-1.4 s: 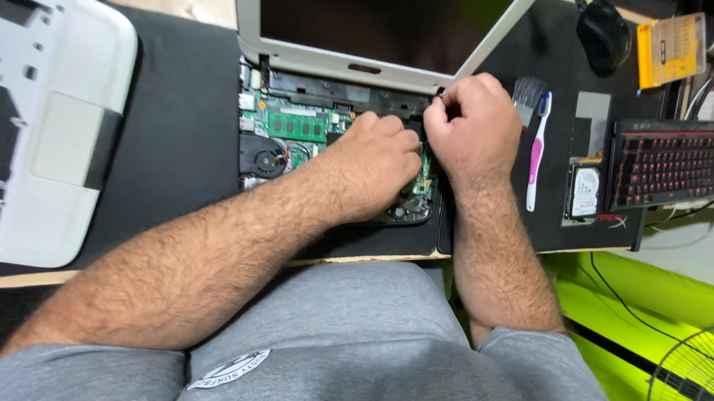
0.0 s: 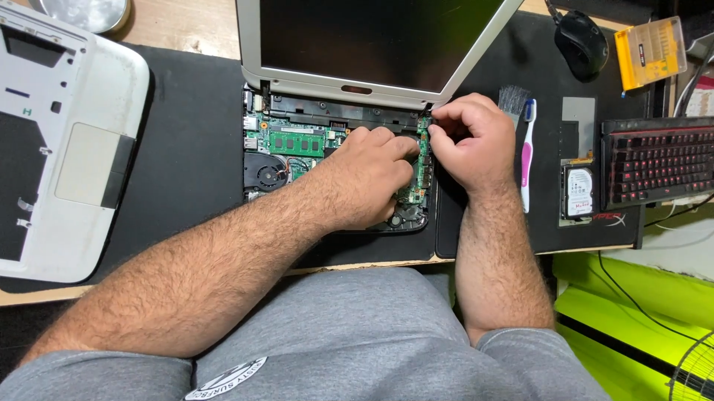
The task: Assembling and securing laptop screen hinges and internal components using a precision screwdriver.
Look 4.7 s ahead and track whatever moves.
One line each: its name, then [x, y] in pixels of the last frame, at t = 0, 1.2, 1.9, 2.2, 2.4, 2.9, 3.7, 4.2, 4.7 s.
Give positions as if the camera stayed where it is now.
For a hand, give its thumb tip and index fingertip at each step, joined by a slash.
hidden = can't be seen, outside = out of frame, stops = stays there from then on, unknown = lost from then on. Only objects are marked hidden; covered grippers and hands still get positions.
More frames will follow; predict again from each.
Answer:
red and orange precision screwdriver: hidden hidden hidden hidden hidden [470, 137] [492, 138] [456, 147] [459, 142]
right hand: [433, 125]/[436, 116] [434, 119]/[431, 113] [435, 119]/[437, 117] [439, 121]/[440, 119] [440, 120]/[439, 117] [472, 159]/[468, 132] [482, 147]/[501, 144] [443, 142]/[446, 139] [445, 135]/[449, 134]

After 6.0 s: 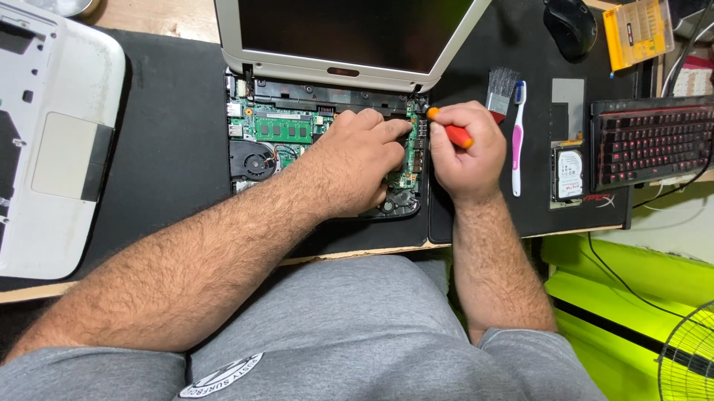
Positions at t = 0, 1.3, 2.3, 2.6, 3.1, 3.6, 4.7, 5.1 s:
red and orange precision screwdriver: [448, 127] [488, 137] [432, 154] [428, 153] [435, 156] [440, 165] [449, 167] [445, 169]
left hand: [383, 184]/[387, 166] [373, 159]/[379, 159] [360, 142]/[361, 138] [363, 142]/[365, 138] [372, 146]/[371, 135] [381, 151]/[377, 142] [390, 153]/[387, 147] [389, 156]/[387, 151]
right hand: [435, 120]/[435, 117] [487, 127]/[488, 131] [418, 153]/[425, 150] [414, 152]/[419, 150] [420, 154]/[425, 152] [422, 166]/[429, 162] [431, 169]/[438, 166] [429, 171]/[435, 168]

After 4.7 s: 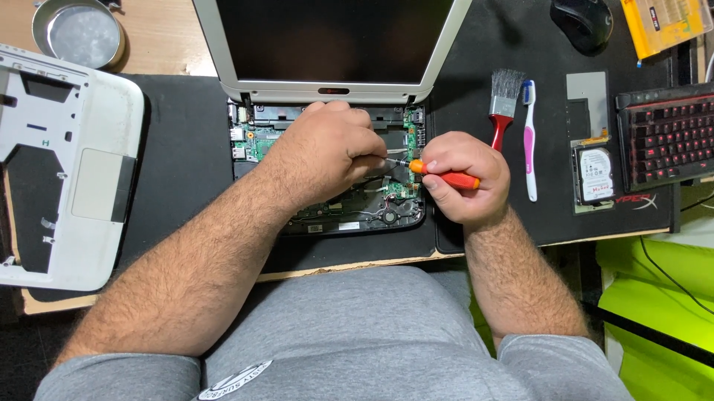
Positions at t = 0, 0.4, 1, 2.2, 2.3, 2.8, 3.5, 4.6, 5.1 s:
red and orange precision screwdriver: [437, 173] [435, 175] [436, 170] [452, 195] [450, 196] [440, 197] [450, 195] stops
left hand: [382, 162]/[379, 156] [382, 165]/[379, 160] [385, 172]/[378, 168] [375, 213]/[366, 198] [371, 215]/[366, 199] [373, 212]/[362, 205] [390, 200]/[383, 185] [388, 196]/[386, 186] [391, 204]/[377, 188]
right hand: [420, 175]/[427, 172] [418, 178]/[425, 174] [419, 176]/[442, 159] [439, 198]/[457, 185] [439, 198]/[457, 185] [425, 203]/[444, 189] [440, 197]/[457, 183] stops

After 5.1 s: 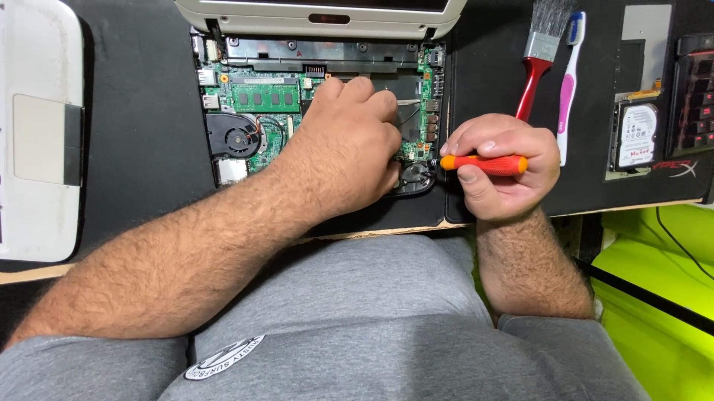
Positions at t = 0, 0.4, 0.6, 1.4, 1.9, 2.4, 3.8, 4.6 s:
red and orange precision screwdriver: [476, 164] [475, 165] [463, 169] [465, 155] [447, 156] [448, 155] [454, 151] [434, 164]
left hand: [399, 168]/[382, 149] [378, 158]/[382, 147] [374, 154]/[377, 145] [365, 174]/[363, 175] [363, 173]/[373, 175] [367, 187]/[389, 163] [367, 180]/[383, 166] [366, 176]/[379, 169]
right hand: [463, 167]/[488, 150] [461, 167]/[487, 151] [448, 173]/[471, 157] [455, 159]/[480, 142] [438, 164]/[455, 144] [438, 165]/[456, 143] [445, 158]/[468, 137] [421, 171]/[438, 151]

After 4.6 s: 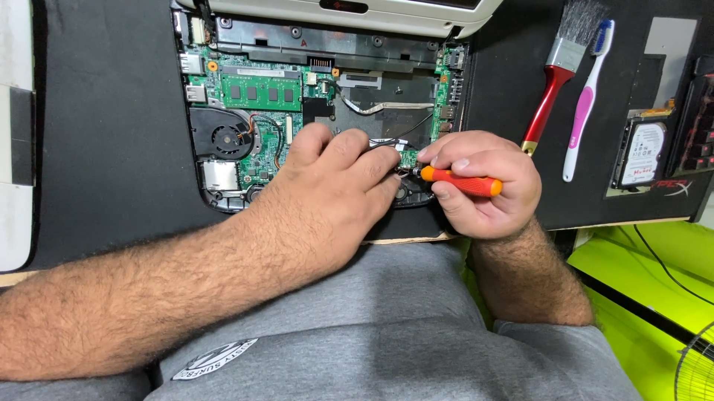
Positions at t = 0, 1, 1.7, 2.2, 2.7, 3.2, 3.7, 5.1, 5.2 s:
red and orange precision screwdriver: [452, 180] [444, 182] [440, 194] [437, 196] [442, 190] [437, 190] [436, 193] [440, 187] [439, 184]
left hand: [374, 188]/[388, 179] [369, 183]/[385, 169] [397, 156]/[390, 156] [387, 161]/[386, 145] [390, 139]/[388, 143] [384, 128]/[386, 134] [322, 116]/[342, 111] [364, 127]/[361, 127] [365, 130]/[362, 130]
right hand: [436, 187]/[458, 168] [422, 191]/[432, 170] [431, 222]/[444, 189] [425, 206]/[441, 200] [429, 208]/[454, 199] [425, 204]/[447, 207] [451, 217]/[467, 203] [421, 192]/[453, 197] [418, 190]/[451, 187]

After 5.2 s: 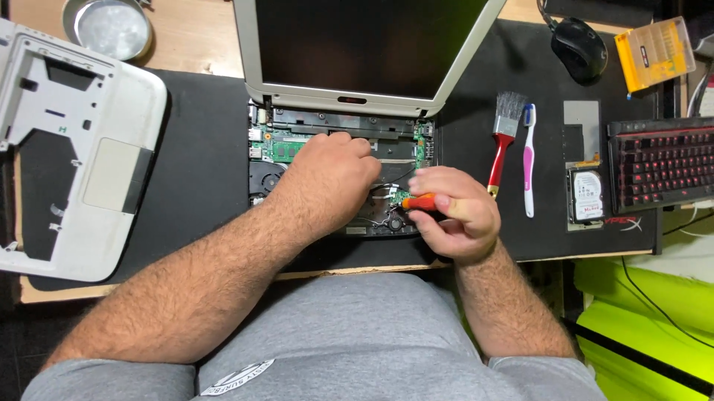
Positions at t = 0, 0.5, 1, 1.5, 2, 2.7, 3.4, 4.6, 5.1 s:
red and orange precision screwdriver: [419, 203] [416, 211] [415, 207] [428, 197] [420, 153] [434, 161] [435, 166] [471, 127] [452, 122]
left hand: [367, 177]/[365, 177] [366, 173]/[362, 177] [365, 173]/[361, 177] [364, 172]/[362, 174] [366, 167]/[365, 166] [384, 177]/[381, 166] [388, 175]/[386, 169] [390, 203]/[383, 174] [387, 239]/[392, 203]
right hand: [406, 211]/[426, 202] [408, 220]/[416, 217] [407, 214]/[418, 209] [422, 205]/[449, 198] [413, 156]/[440, 156] [444, 159]/[479, 153] [443, 174]/[484, 165] [472, 131]/[510, 114] [452, 123]/[482, 107]

